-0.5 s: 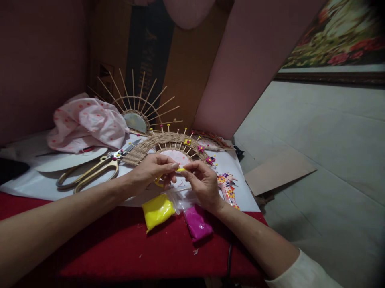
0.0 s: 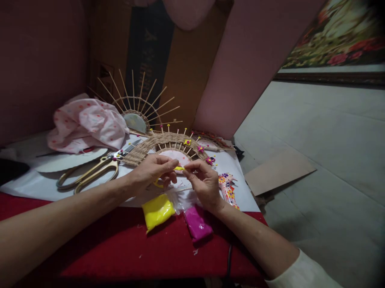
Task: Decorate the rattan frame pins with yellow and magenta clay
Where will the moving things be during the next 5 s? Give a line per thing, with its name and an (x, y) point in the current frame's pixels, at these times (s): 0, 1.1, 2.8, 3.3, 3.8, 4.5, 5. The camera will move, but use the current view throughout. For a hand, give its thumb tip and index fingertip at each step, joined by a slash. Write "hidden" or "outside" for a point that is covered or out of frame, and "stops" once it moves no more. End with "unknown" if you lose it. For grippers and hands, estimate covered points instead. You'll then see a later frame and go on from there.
thin yellow clay strand: (177, 169) (155, 165) hidden (156, 110) (162, 128) (175, 132) (176, 137)
left hand: (181, 165)/(177, 176) (172, 141)/(175, 155) unknown
right hand: (184, 171)/(185, 171) (165, 145)/(165, 137) unknown

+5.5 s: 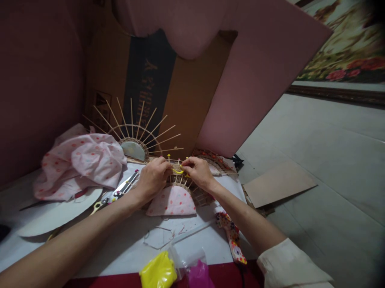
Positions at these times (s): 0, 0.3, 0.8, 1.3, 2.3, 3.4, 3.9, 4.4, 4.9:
thin yellow clay strand: (178, 172) (178, 171) (177, 171) (177, 170) (177, 171) (175, 199) (174, 201) (174, 202) (174, 198)
left hand: (169, 168)/(172, 171) (169, 168)/(170, 170) (169, 169)/(169, 171) (169, 168)/(169, 171) (169, 169)/(169, 171) (164, 195)/(167, 196) (165, 199)/(165, 201) stops
right hand: (184, 167)/(181, 167) (184, 167)/(180, 168) (186, 164)/(182, 165) (184, 167)/(181, 167) (184, 169)/(184, 170) (185, 199)/(182, 198) (244, 213)/(243, 219) (182, 202)/(179, 196) (187, 195)/(185, 196)

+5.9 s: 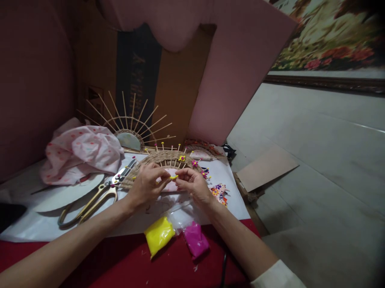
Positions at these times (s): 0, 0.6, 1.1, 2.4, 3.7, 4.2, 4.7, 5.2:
left hand: (168, 177)/(169, 180) (172, 179)/(171, 181) (172, 180)/(171, 182) (170, 180)/(172, 183) (170, 186)/(173, 183) (171, 183)/(174, 186) stops
right hand: (175, 182)/(177, 175) (174, 181)/(176, 179) (174, 182)/(176, 181) (176, 183)/(176, 182) (179, 182)/(177, 180) (177, 184)/(178, 182) (177, 185)/(177, 185) (176, 186)/(175, 186)

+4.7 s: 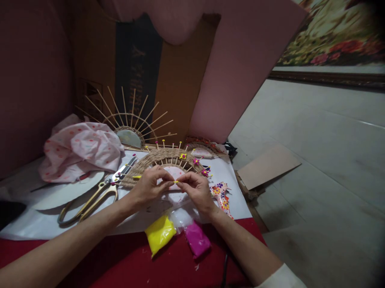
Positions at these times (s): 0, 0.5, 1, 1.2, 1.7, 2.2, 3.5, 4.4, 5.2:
thin yellow clay strand: (174, 182) (174, 183) (174, 182) (174, 181) (174, 182) (137, 178) stops
right hand: (178, 184)/(179, 184) (177, 185)/(176, 185) (178, 183)/(176, 184) (176, 185)/(175, 184) (177, 184)/(176, 185) (189, 159)/(183, 158) (175, 145)/(172, 143) stops

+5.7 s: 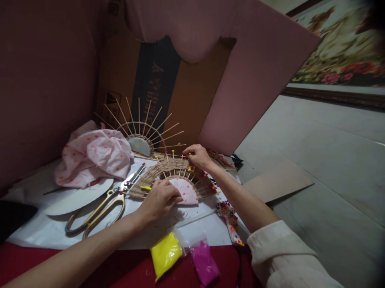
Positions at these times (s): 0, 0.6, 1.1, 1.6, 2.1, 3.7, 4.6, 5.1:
thin yellow clay strand: (146, 188) (179, 188) (182, 189) (178, 188) (145, 188) stops
floral hot glue gun: (228, 216) (228, 216) (234, 214) (253, 205) (200, 167) (196, 166) stops
left hand: (180, 197)/(180, 201) (179, 189)/(179, 191) (181, 188)/(180, 189) (178, 187)/(177, 189) (176, 189)/(177, 192) (178, 191)/(177, 194) stops
right hand: (188, 154)/(182, 153) (226, 179)/(222, 179) (227, 230)/(236, 213) (244, 211)/(246, 214) (196, 172)/(197, 182) (191, 168)/(194, 177) (191, 170)/(194, 178) (190, 172)/(193, 182)

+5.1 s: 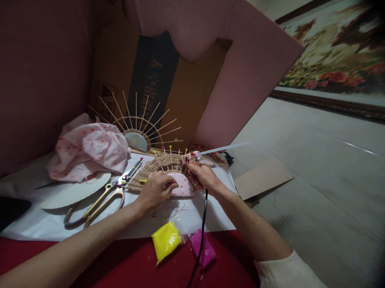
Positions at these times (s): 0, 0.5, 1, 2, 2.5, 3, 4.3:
floral hot glue gun: (193, 160) (192, 160) (189, 159) (185, 156) stops
right hand: (188, 165)/(191, 174) (187, 167)/(191, 176) (185, 166)/(188, 174) (181, 161)/(185, 172) (180, 161)/(185, 170) (180, 163)/(185, 172) (181, 164)/(185, 173)

